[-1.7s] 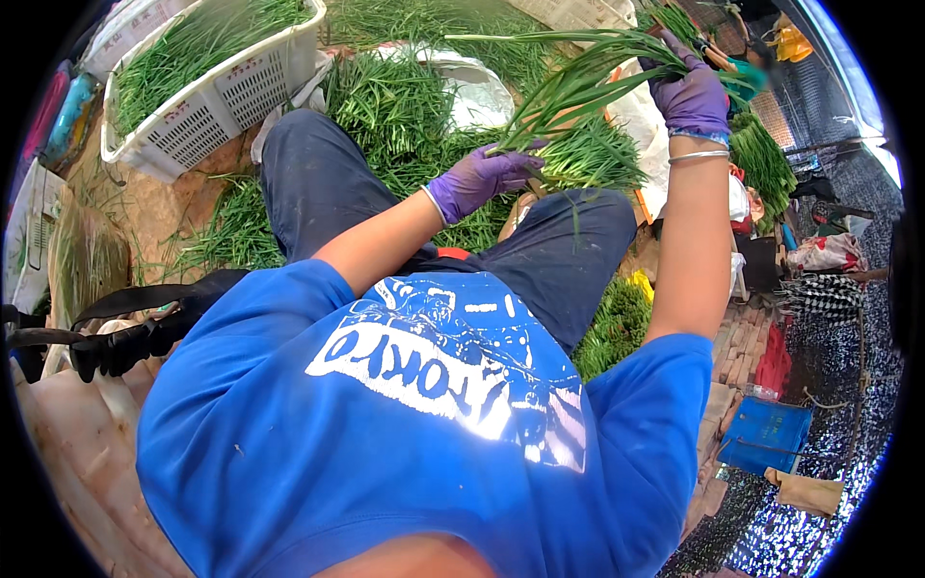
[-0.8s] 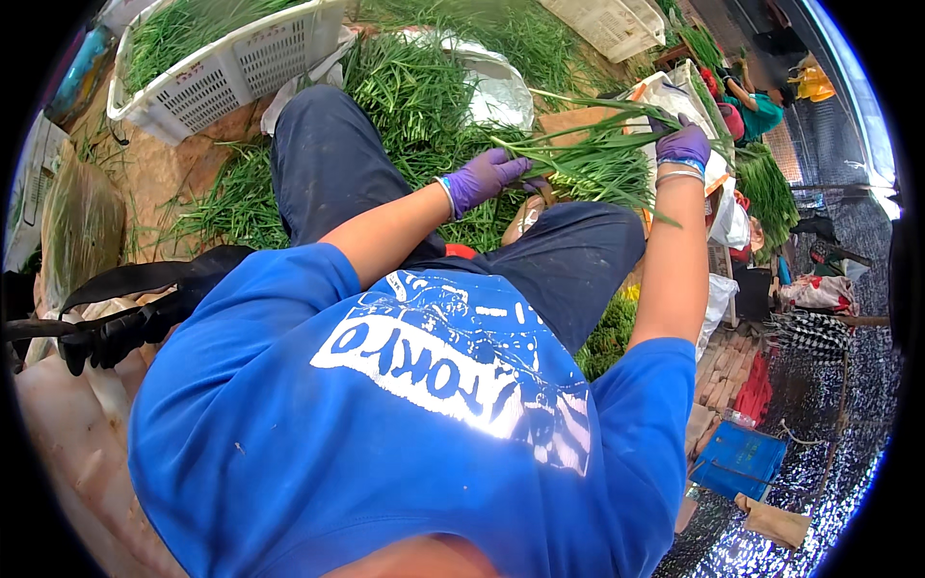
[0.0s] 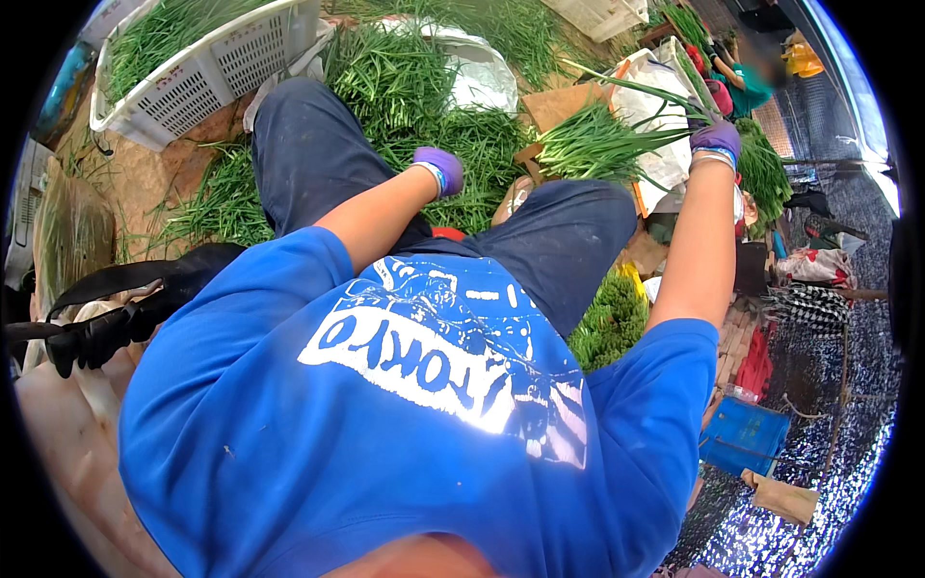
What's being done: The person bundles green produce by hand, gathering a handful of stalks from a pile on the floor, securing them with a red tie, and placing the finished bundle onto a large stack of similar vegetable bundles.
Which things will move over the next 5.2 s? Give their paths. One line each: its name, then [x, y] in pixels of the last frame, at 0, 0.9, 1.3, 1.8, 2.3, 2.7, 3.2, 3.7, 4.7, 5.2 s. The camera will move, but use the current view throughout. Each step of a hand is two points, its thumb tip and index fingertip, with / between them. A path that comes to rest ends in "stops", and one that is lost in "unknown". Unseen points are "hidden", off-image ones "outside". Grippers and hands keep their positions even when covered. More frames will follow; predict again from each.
small bunch of green stalks: [662, 121] [648, 113] [593, 95] [581, 101] [579, 133] [587, 140] [592, 142] [626, 77] [413, 94] [420, 105]
left hand: [464, 182]/[451, 176] [470, 194]/[463, 173] [511, 162]/[516, 152] [479, 123]/[491, 121] [482, 128]/[496, 121] [505, 141]/[517, 132] [458, 106]/[471, 101] [539, 154]/[500, 50] [388, 43]/[406, 22] [393, 52]/[409, 33]
right hand: [692, 117]/[705, 112] [674, 102]/[675, 90] [639, 89]/[648, 71] [631, 97]/[624, 88] [626, 128]/[620, 119] [633, 133]/[627, 126] [641, 148]/[641, 153] [644, 63]/[633, 50] [498, 176]/[494, 156] [478, 172]/[463, 174]

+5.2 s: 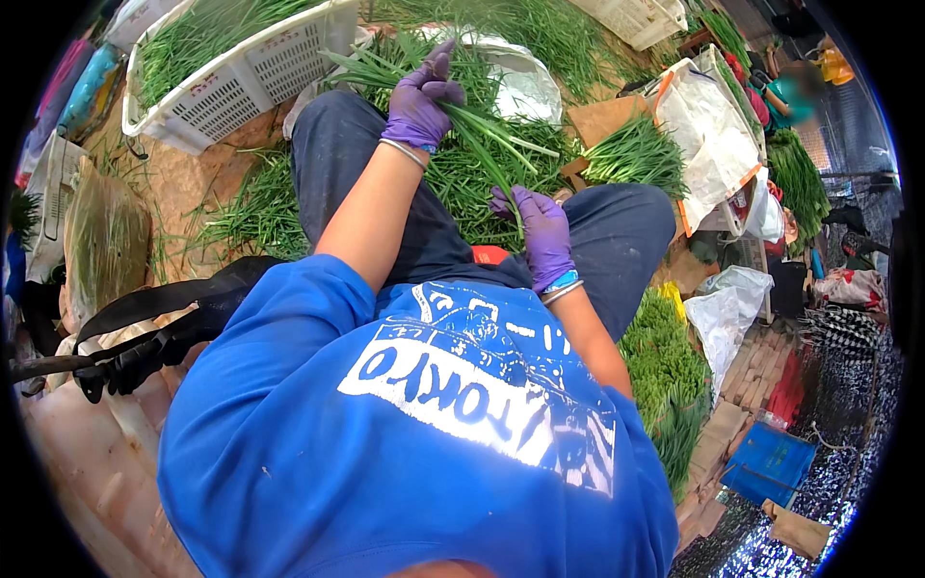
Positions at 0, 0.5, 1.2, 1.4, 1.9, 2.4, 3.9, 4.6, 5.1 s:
small bunch of green stalks: [462, 118] [425, 95] [429, 108] [421, 108] [414, 110] [417, 113] [428, 113] [411, 89] [409, 89]
left hand: [434, 63]/[449, 43] [371, 56]/[379, 33] [397, 76]/[401, 64] [401, 77]/[405, 69] [392, 79]/[394, 70] [389, 83]/[396, 67] [376, 78]/[385, 61] [369, 59]/[381, 44] [373, 59]/[385, 40]
right hand: [522, 189]/[507, 191] [527, 227]/[541, 217] [489, 160]/[504, 132] [472, 144]/[484, 131] [476, 162]/[482, 156] [505, 215]/[507, 210] [529, 205]/[517, 206] [688, 220]/[681, 233] [606, 210]/[594, 224]

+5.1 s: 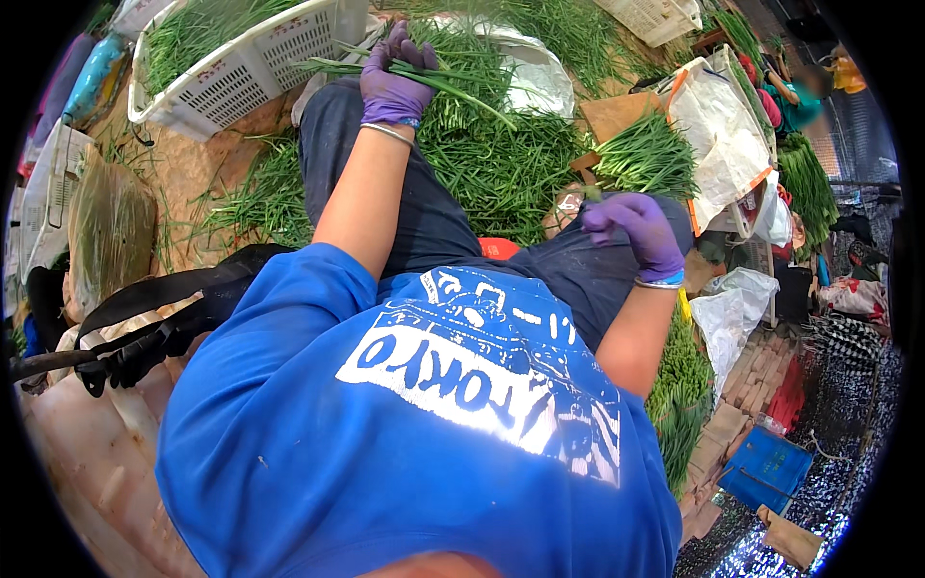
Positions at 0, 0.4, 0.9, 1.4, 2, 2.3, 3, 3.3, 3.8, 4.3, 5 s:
small bunch of green stalks: [422, 78] [463, 96] [470, 97] [489, 106] [525, 102] [479, 128] [639, 147] hidden hidden hidden hidden
left hand: [386, 47]/[398, 28] [434, 55]/[458, 39] [462, 47]/[459, 28] [466, 58]/[465, 41] [494, 106]/[502, 98] [440, 92]/[445, 75] [480, 170]/[488, 118] [446, 236]/[443, 224] [456, 216]/[448, 207] [537, 251]/[517, 253] [539, 244]/[541, 238]
right hand: [618, 208]/[606, 222] [520, 180]/[537, 157] [511, 199]/[506, 189] [522, 195]/[520, 183] [520, 192]/[511, 184] [498, 189]/[488, 189] [616, 166]/[603, 163] [603, 205]/[587, 207] [490, 249]/[492, 250] [514, 234]/[519, 232] [531, 240]/[538, 242]

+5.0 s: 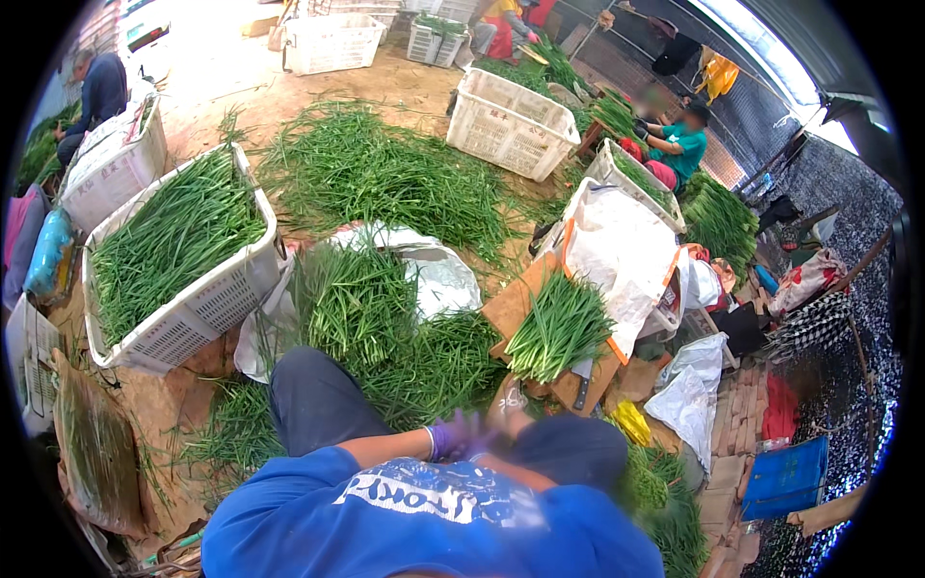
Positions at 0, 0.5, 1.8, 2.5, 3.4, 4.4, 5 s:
thick bunch of green stalks: hidden hidden hidden hidden [366, 321] [383, 314] [399, 312]
left hand: [478, 444]/[479, 435] [510, 449]/[506, 445] [441, 376]/[430, 372] [410, 383]/[404, 390] [407, 360]/[370, 362] [391, 345]/[398, 345] [432, 336]/[388, 348]
right hand: [473, 432]/[481, 429] [473, 434]/[479, 432] [435, 410]/[435, 427] [536, 327]/[525, 318] [557, 320]/[539, 325] [544, 321]/[524, 325] [543, 321]/[524, 328]

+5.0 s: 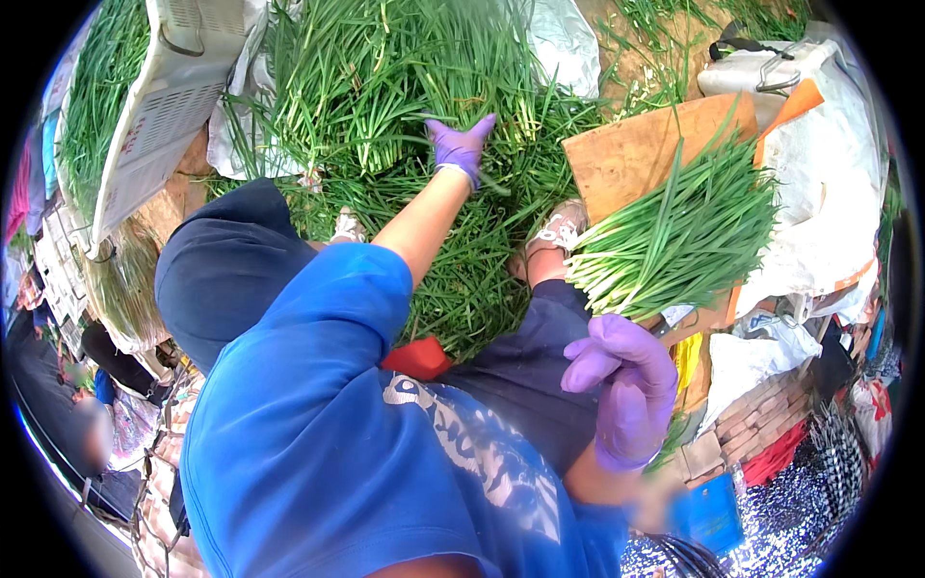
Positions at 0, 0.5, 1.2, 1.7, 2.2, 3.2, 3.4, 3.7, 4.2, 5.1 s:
thick bunch of green stalks: [455, 65] [463, 65] [440, 40] outside [253, 257] [502, 497] [338, 428] [520, 211] [672, 170] [515, 227]
left hand: [497, 120]/[427, 118] [520, 140]/[547, 121] [489, 120]/[527, 92] outside [235, 525]/[224, 544] [267, 524]/[145, 523] [398, 502]/[169, 507] [441, 351]/[424, 262] [283, 328]/[301, 314] [315, 271]/[335, 246]
right hand: [627, 394]/[605, 323] [603, 404]/[610, 350] [667, 392]/[638, 328] [667, 284]/[642, 246] [453, 442]/[213, 421] [346, 571]/[325, 568] [256, 534]/[224, 506] [267, 493]/[253, 388] [839, 215]/[825, 191] [603, 308]/[615, 293]

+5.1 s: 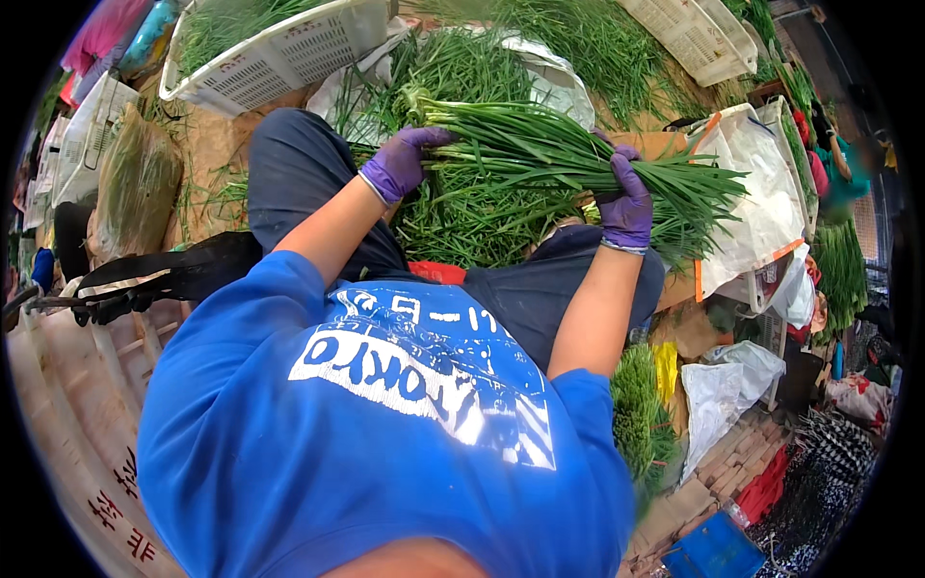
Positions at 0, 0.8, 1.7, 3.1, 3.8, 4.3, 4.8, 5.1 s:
thick bunch of green stalks: [564, 149] [592, 164] [569, 146] [567, 156] [589, 164] [537, 160] [545, 158] [548, 161]
left hand: [442, 133]/[457, 130] [496, 176]/[505, 159] [494, 168]/[503, 161] [502, 173]/[514, 167] [432, 177]/[428, 172] [497, 167]/[515, 152] [425, 176]/[448, 157] [363, 155]/[369, 169]
right hand: [620, 160]/[624, 153] [616, 148]/[616, 144] [654, 153]/[639, 142] [656, 161]/[646, 155] [664, 177]/[657, 170] [599, 153]/[586, 149] [614, 151]/[606, 149] [620, 156]/[611, 154]

